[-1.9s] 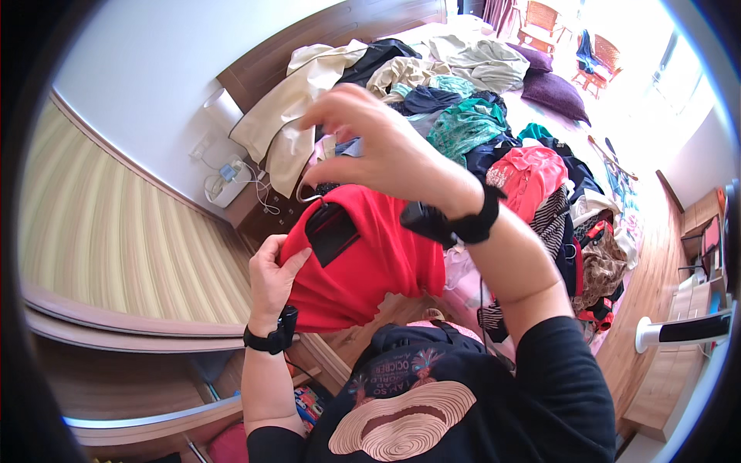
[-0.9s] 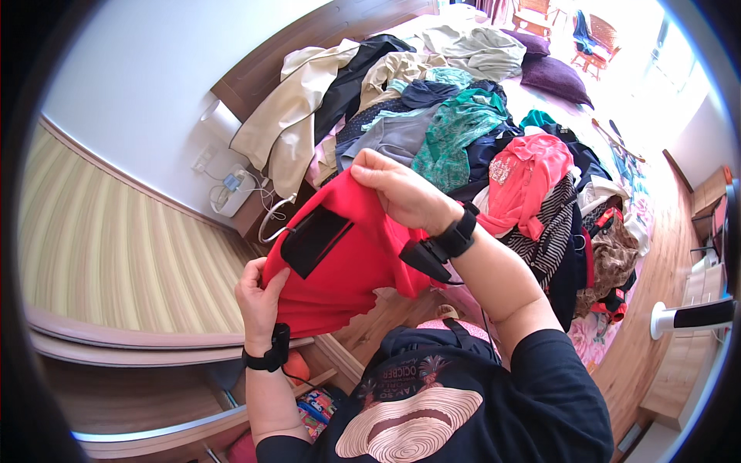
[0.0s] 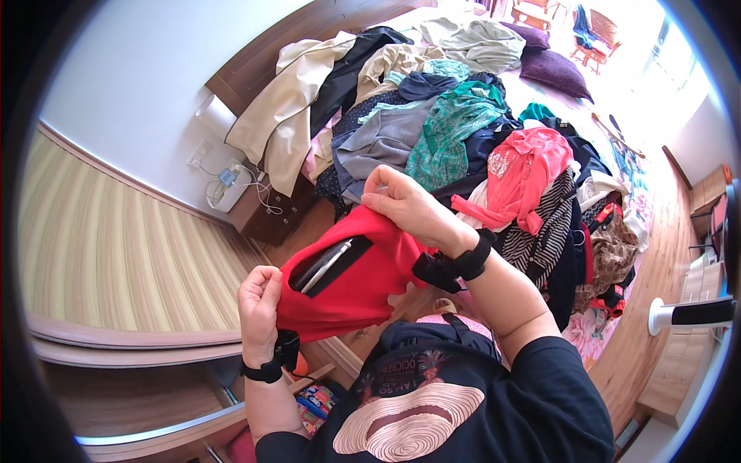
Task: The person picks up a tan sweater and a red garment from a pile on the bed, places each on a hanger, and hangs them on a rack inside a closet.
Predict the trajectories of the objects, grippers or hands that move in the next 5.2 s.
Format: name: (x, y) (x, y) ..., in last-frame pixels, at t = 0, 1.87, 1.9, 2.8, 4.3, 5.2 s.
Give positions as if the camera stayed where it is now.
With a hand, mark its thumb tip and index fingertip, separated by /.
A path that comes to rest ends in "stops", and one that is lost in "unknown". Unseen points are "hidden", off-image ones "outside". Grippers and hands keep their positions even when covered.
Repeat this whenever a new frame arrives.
red cardigan: (353, 280) (361, 276) (362, 276) (358, 270) (329, 251) (333, 254)
black hanger: (328, 265) (336, 257) (336, 257) (332, 253) (240, 281) (239, 297)
left hand: (277, 272)/(282, 275) (311, 293)/(295, 271) (311, 292)/(295, 271) (305, 285)/(293, 267) (220, 307)/(204, 282) (217, 319)/(204, 296)
right hand: (362, 201)/(364, 199) (385, 228)/(390, 218) (385, 227)/(390, 219) (374, 233)/(376, 218) (409, 163)/(395, 151) (426, 175)/(427, 169)

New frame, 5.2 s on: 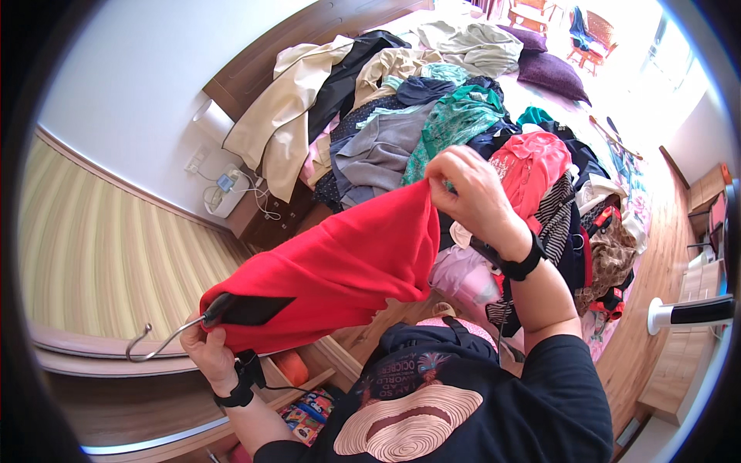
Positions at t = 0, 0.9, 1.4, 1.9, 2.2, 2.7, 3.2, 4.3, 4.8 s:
red cardigan: (336, 266) (301, 256) (232, 296) (214, 329) (238, 302) (195, 368) (220, 414) outside outside
black hanger: (241, 308) (231, 233) (208, 234) (201, 237) (208, 222) (130, 302) (127, 400) outside hidden
left hand: (219, 330)/(205, 307) (202, 264)/(196, 244) (168, 242)/(175, 236) (145, 230)/(152, 222) (149, 284)/(138, 254) (139, 399)/(134, 393) outside unknown
right hand: (429, 186)/(430, 180) (338, 183)/(326, 147) (300, 157)/(305, 144) (287, 162)/(285, 146) (282, 150)/(279, 135) (222, 194)/(193, 169) (179, 267)/(171, 257) unknown

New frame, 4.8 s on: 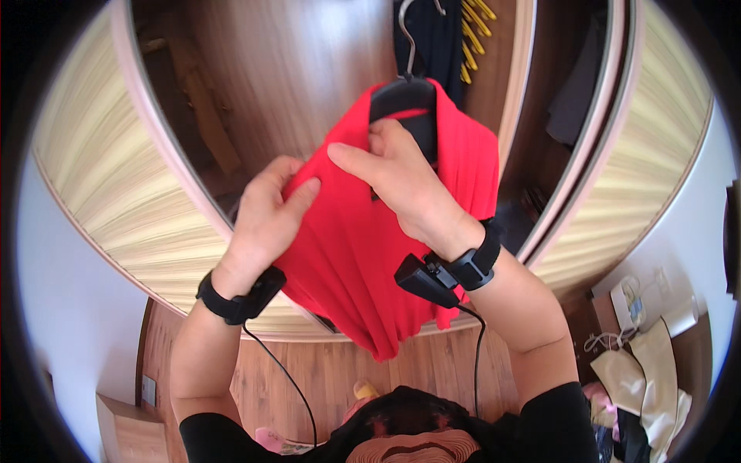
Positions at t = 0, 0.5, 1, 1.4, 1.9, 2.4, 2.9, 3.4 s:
red cardigan: (365, 237) (291, 224) (250, 176) (232, 140) (211, 114) (193, 138) (187, 139) (188, 134)
black hanger: (408, 104) (283, 73) (197, 24) (185, 4) (179, 10) (173, 25) (175, 33) hidden
left hand: (316, 182)/(313, 177) (231, 223)/(228, 171) (212, 204)/(190, 159) (275, 254)/(273, 248) (266, 286)/(268, 274) (261, 299)/(261, 296) (259, 296)/(259, 292) (251, 302)/(252, 296)
right hand: (336, 150)/(349, 134) (231, 136)/(263, 107) (172, 74)/(184, 65) (168, 31)/(170, 36) (163, 27)/(165, 31) (152, 38)/(158, 39) (156, 52)/(171, 42) (248, 211)/(239, 214)

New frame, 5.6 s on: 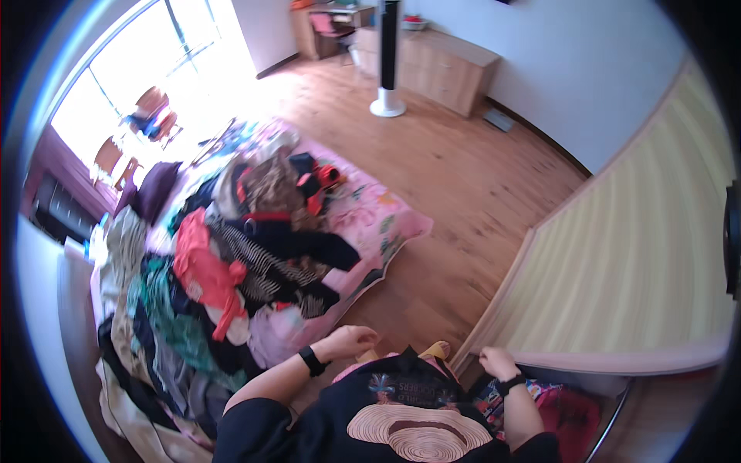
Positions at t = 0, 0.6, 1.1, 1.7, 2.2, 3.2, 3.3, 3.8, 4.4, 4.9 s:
peach plastic hanger: hidden (248, 229) (248, 229) (214, 244) (194, 243) (237, 243) (237, 252) (246, 274) (221, 290) (225, 304)
black and white striped top: (264, 269) (264, 269) (264, 269) (264, 269) (264, 269) (239, 307) (237, 314) (257, 336) (233, 327) (233, 327)
left hand: (371, 346)/(373, 338) (307, 420)/(308, 417) (304, 413)/(303, 411) (323, 412)/(321, 410) (257, 356)/(255, 350) (193, 360)/(191, 359) (191, 369)/(188, 368) (222, 418)/(219, 416) (245, 349)/(239, 334) (226, 352)/(225, 349)
right hand: (479, 361)/(482, 358) (372, 299)/(372, 297) (283, 248)/(281, 238) (231, 266)/(235, 266) (214, 274)/(215, 274) (246, 230)/(243, 234) (248, 223)/(245, 225) (246, 243)/(246, 244) (218, 279)/(220, 280) (261, 286)/(248, 266)

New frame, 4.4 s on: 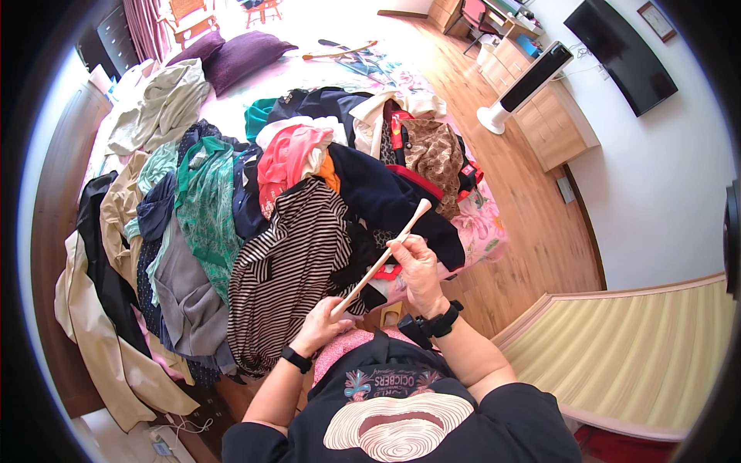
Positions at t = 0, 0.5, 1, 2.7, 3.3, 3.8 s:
peach plastic hanger: (386, 256) (383, 275) (421, 259) (446, 216) (503, 213) (507, 218)
navy cardigan with red trim: (388, 199) (388, 199) (388, 199) (304, 248) (397, 192) (410, 201)
left hand: (350, 322)/(343, 299) (329, 321)/(328, 317) (359, 271)/(358, 268) (252, 295)/(253, 280) (457, 198)/(443, 177) (366, 210)/(369, 188)
right hand: (394, 244)/(394, 245) (422, 268)/(422, 241) (445, 270)/(441, 262) (475, 239)/(475, 239) (524, 250)/(524, 250) (528, 251)/(526, 251)

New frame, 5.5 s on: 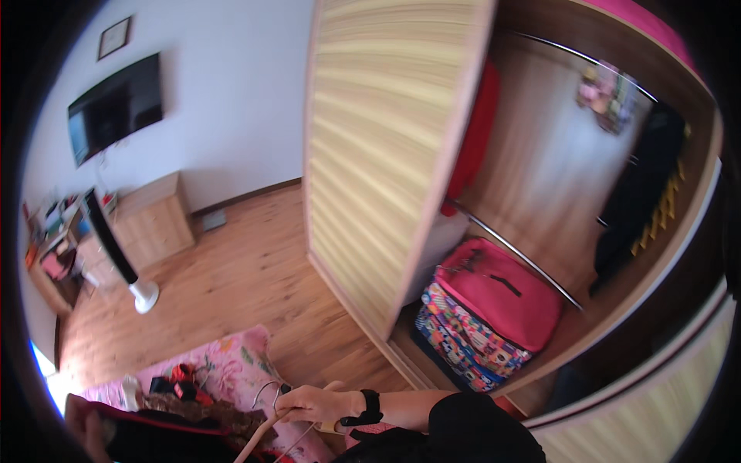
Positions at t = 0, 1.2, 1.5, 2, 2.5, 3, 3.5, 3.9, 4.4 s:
peach plastic hanger: (278, 426) (424, 325) (419, 295) (419, 260) (413, 255) (407, 274) (403, 296) (413, 318) (431, 335)
navy cardigan with red trim: hidden (420, 341) (403, 332) (378, 325) (375, 310) (399, 324) (383, 350) (406, 359) (361, 358)
right hand: (283, 422)/(282, 417) (446, 307)/(436, 303) (444, 287)/(434, 282) (430, 253)/(432, 247) (421, 256)/(418, 252) (416, 275)/(413, 267) (409, 299)/(409, 292) (414, 322)/(409, 315) (458, 330)/(450, 323)

